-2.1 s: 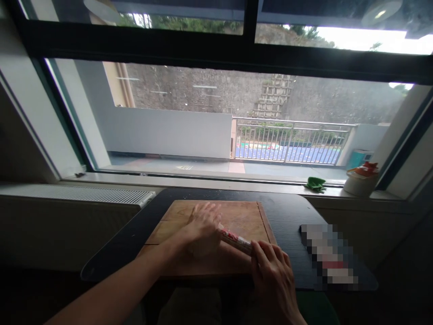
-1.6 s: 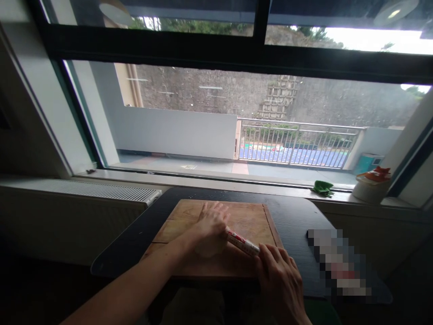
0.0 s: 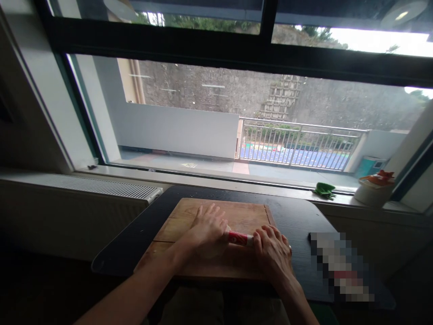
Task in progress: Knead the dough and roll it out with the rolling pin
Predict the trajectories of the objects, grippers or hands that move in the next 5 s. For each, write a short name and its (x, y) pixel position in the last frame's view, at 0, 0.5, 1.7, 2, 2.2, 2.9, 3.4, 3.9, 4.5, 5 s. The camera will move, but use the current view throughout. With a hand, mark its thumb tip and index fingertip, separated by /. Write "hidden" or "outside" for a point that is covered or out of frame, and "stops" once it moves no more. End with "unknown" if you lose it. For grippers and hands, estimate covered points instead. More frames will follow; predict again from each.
wooden rolling pin with red label: (244, 239) (242, 244) (244, 248) (243, 247) (241, 238) (243, 243) (245, 249) (242, 230) (238, 232) (242, 240)
left hand: (227, 223)/(226, 222) (224, 231)/(225, 228) (227, 241)/(226, 225) (228, 238)/(226, 221) (229, 222)/(228, 210) (229, 234)/(229, 217) (229, 236)/(231, 228) (228, 214)/(226, 209) (209, 227)/(214, 219) (226, 261)/(236, 242)
right hand: (259, 236)/(256, 235) (259, 239)/(255, 238) (262, 247)/(260, 234) (260, 240)/(256, 236) (256, 222)/(254, 229) (257, 235)/(254, 236) (260, 248)/(257, 243) (256, 216)/(254, 220) (253, 216)/(248, 215) (256, 226)/(252, 224)

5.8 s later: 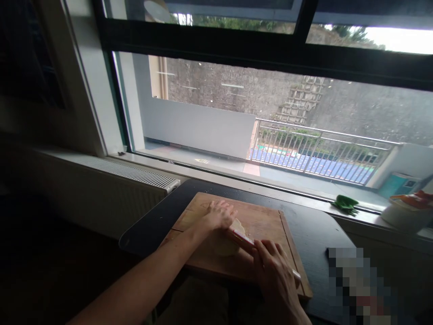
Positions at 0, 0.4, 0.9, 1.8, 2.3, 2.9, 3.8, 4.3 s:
wooden rolling pin with red label: (244, 242) (241, 251) (239, 256) (237, 260) (241, 256) (238, 257) (240, 245) (232, 239)
left hand: (237, 213)/(234, 214) (228, 225)/(229, 218) (227, 226)/(229, 215) (225, 226)/(225, 213) unknown
right hand: (259, 254)/(252, 246) (254, 268)/(252, 252) (253, 275)/(250, 255) (256, 286)/(244, 263) (255, 273)/(249, 257) (251, 275)/(249, 261) (256, 242)/(254, 249) (244, 223)/(239, 223)

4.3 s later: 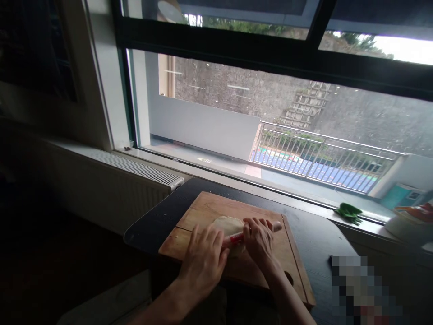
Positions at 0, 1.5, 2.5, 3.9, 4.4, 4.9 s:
wooden rolling pin with red label: (237, 238) (214, 236) (211, 240) (209, 226) (215, 223) (219, 218)
left hand: (225, 245)/(227, 234) (200, 254)/(205, 240) (200, 259)/(203, 243) (199, 233)/(203, 226) (202, 226)/(206, 223) (205, 210)/(206, 215)
right hand: (249, 223)/(244, 223) (218, 216)/(214, 214) (217, 216)/(213, 213) (217, 205)/(216, 209) (224, 214)/(226, 215) (221, 211)/(221, 214)

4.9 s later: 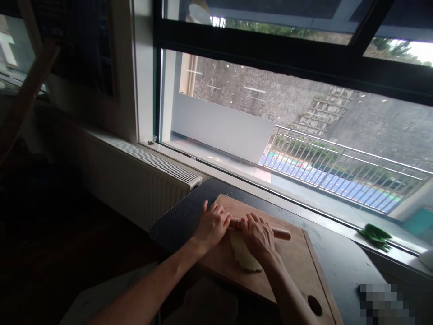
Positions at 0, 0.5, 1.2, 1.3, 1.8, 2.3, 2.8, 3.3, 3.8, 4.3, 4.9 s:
wooden rolling pin with red label: (244, 225) (253, 227) (253, 229) (253, 229) (252, 229) (252, 228) (251, 230) (253, 220) (255, 229) (256, 226) (256, 222)
left hand: (230, 215)/(230, 220) (254, 215)/(250, 221) (269, 226)/(260, 234) (267, 225)/(259, 234) (264, 223)/(255, 231) (250, 223)/(251, 219) (250, 224)/(250, 216) (254, 207)/(250, 204) (258, 220)/(255, 219) (261, 217)/(256, 211) (262, 211)/(256, 210)
right hand: (246, 218)/(244, 220) (301, 212)/(277, 203) (304, 220)/(279, 203) (305, 221)/(280, 203) (307, 218)/(284, 205) (272, 222)/(264, 217) (266, 230)/(266, 229) (271, 219)/(270, 224) (276, 230)/(275, 235) (276, 229)/(274, 232) (275, 227)/(273, 230)

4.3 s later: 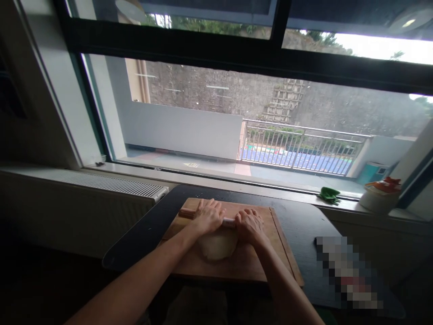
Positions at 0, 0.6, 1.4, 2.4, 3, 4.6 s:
wooden rolling pin with red label: (222, 220) (223, 216) (226, 218) (228, 219) (222, 224) (216, 230)
left hand: (225, 211)/(222, 206) (227, 205)/(224, 205) (234, 210)/(231, 207) (236, 205)/(231, 206) (228, 219)/(225, 219) (220, 219)/(220, 212)
right hand: (239, 217)/(239, 220) (239, 216)/(239, 219) (241, 224)/(242, 225) (243, 226)/(243, 229) (239, 229)/(239, 230) (233, 231)/(236, 235)

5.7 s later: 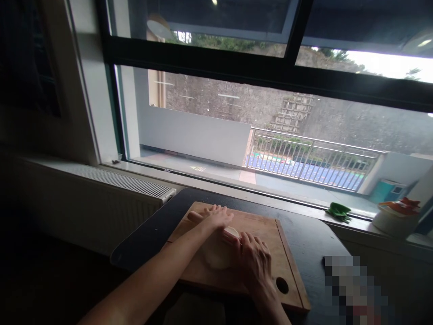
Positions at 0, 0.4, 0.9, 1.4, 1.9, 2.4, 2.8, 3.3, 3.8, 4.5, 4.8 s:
wooden rolling pin with red label: (223, 232) (217, 243) (220, 239) (212, 248) (222, 240) (207, 253) (222, 240) (215, 248) (220, 233) stops
left hand: (233, 212)/(227, 208) (225, 226)/(224, 217) (234, 221)/(227, 213) (221, 232)/(222, 222) (237, 216)/(230, 213) (217, 232)/(216, 220) (236, 210)/(229, 213) (220, 228)/(217, 224) (227, 209)/(222, 212) stops
right hand: (240, 239)/(240, 241) (235, 256)/(233, 246) (237, 251)/(237, 242) (226, 276)/(225, 254) (237, 261)/(234, 246) (227, 294)/(216, 267) (244, 252)/(240, 245) (233, 269)/(228, 256) (243, 226)/(243, 231) (242, 221)/(242, 228) (242, 222)/(242, 228)

